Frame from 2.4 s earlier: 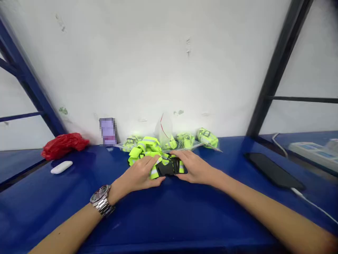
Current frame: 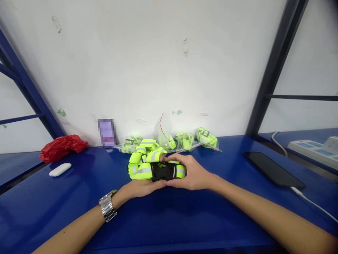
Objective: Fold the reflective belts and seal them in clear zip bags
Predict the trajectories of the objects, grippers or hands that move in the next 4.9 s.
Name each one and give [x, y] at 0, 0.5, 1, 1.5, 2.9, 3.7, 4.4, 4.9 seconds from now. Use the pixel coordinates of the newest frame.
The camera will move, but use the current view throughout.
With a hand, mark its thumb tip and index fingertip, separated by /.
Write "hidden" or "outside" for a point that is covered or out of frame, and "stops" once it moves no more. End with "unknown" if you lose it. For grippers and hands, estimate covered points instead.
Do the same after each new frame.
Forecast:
neon yellow reflective belt with black buckle: [154, 162] [154, 160] [151, 157] [158, 159] [158, 158] [164, 162] [154, 161] [154, 160]
left hand: [166, 180]/[169, 171] [159, 156]/[162, 151] [155, 151]/[153, 149] [165, 162]/[164, 151] [156, 159]/[158, 163] [185, 187]/[175, 186] unknown
right hand: [168, 184]/[165, 162] [165, 179]/[164, 161] [152, 201]/[144, 183] [172, 155]/[172, 149] [180, 165]/[177, 167] [182, 158]/[181, 165] [163, 183]/[160, 175] [167, 182]/[167, 179]

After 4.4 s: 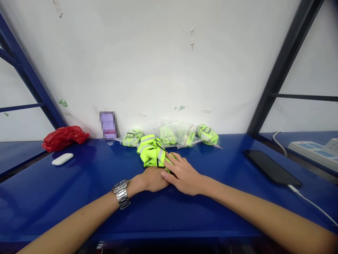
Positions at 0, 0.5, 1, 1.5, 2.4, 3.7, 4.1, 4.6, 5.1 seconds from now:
neon yellow reflective belt with black buckle: [155, 154] [155, 153] [154, 155] [159, 151] [152, 156] [153, 154] [158, 159] [160, 162] [158, 159]
right hand: [163, 174]/[160, 167] [167, 174]/[167, 171] [168, 175]/[168, 172] [175, 153]/[178, 163] [164, 181]/[168, 176] [162, 176]/[163, 169] [163, 167]/[164, 169] [162, 161]/[171, 167] [165, 165]/[164, 161]

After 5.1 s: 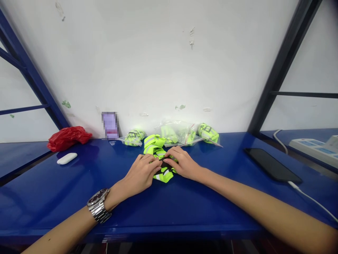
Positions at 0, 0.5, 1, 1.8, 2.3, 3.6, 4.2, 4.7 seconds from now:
neon yellow reflective belt with black buckle: [160, 157] [159, 155] [161, 154] [161, 158] [163, 156] [165, 163] [167, 168] [161, 166]
left hand: [158, 167]/[160, 168] [164, 176]/[160, 166] [161, 165]/[162, 162] [162, 157]/[160, 161] [164, 172]/[164, 155] [167, 176]/[166, 164] [159, 158]/[163, 154] [163, 149]/[159, 158]
right hand: [166, 162]/[165, 158] [166, 168]/[166, 166] [164, 165]/[167, 161] [163, 177]/[164, 162] [167, 164]/[167, 161] [167, 175]/[168, 162] [163, 158]/[174, 163] [159, 179]/[161, 150]

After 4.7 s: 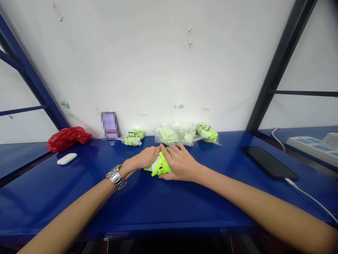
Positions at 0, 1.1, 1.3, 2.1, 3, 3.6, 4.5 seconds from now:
neon yellow reflective belt with black buckle: [161, 164] [169, 165] [169, 165] [172, 155] [177, 157] [206, 123] [191, 138]
clear zip bag with red seal: [174, 134] [174, 134] [174, 134] [174, 134] [174, 134] [179, 135] [155, 138]
left hand: [163, 148]/[159, 157] [162, 175]/[173, 148] [162, 175]/[172, 148] [165, 165]/[171, 143] [168, 172]/[175, 149] [185, 150]/[185, 120] [174, 151]/[169, 124]
right hand: [159, 178]/[161, 149] [169, 182]/[165, 155] [169, 183]/[163, 153] [173, 158]/[170, 142] [173, 161]/[170, 152] [205, 119]/[208, 116] [189, 140]/[186, 130]

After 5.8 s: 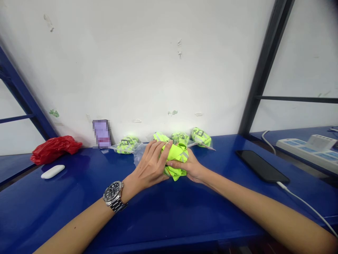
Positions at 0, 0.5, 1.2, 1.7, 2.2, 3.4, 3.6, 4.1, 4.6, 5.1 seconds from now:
neon yellow reflective belt with black buckle: [176, 159] [175, 162] [170, 163] [172, 170] [164, 162] [164, 172] [162, 169] [166, 166] [163, 152] [156, 155]
clear zip bag with red seal: [148, 157] [151, 156] [156, 161] [157, 165] [158, 161] [162, 170] [162, 170] [163, 165] [161, 152] [155, 155]
left hand: [174, 170]/[172, 143] [171, 171]/[177, 149] [167, 170]/[166, 146] [171, 173]/[176, 156] [167, 167]/[163, 147] [177, 180]/[177, 159] [180, 180]/[181, 162] [178, 176]/[174, 154] [174, 165]/[168, 140] [152, 138]/[155, 140]
right hand: [169, 164]/[170, 150] [164, 167]/[169, 152] [166, 164]/[166, 151] [166, 171]/[166, 162] [174, 175]/[167, 157] [168, 168]/[167, 164] [170, 166]/[175, 168] [167, 169]/[169, 162] [172, 153]/[172, 147] [177, 143]/[177, 146]

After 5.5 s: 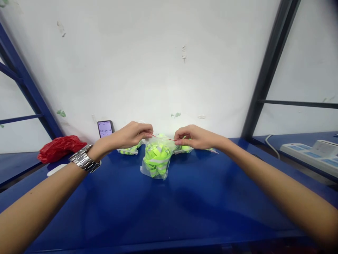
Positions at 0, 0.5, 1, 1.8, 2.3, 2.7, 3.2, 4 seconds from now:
neon yellow reflective belt with black buckle: [157, 159] [166, 158] [166, 160] [168, 161] stops
clear zip bag with red seal: [157, 157] [166, 157] [166, 158] [168, 159] [168, 160] stops
left hand: [152, 134]/[151, 138] [151, 140]/[149, 141] [150, 142]/[153, 134] [156, 143]/[155, 145] [154, 144]/[154, 147] [155, 144]/[154, 146] [159, 145]/[160, 147] [166, 146]/[164, 149]
right hand: [177, 143]/[177, 146] [181, 142]/[182, 144] [183, 143]/[181, 144] [179, 143]/[180, 145] [180, 144]/[181, 146] [180, 145]/[182, 147] [179, 146]/[178, 147] [176, 146]/[175, 149]

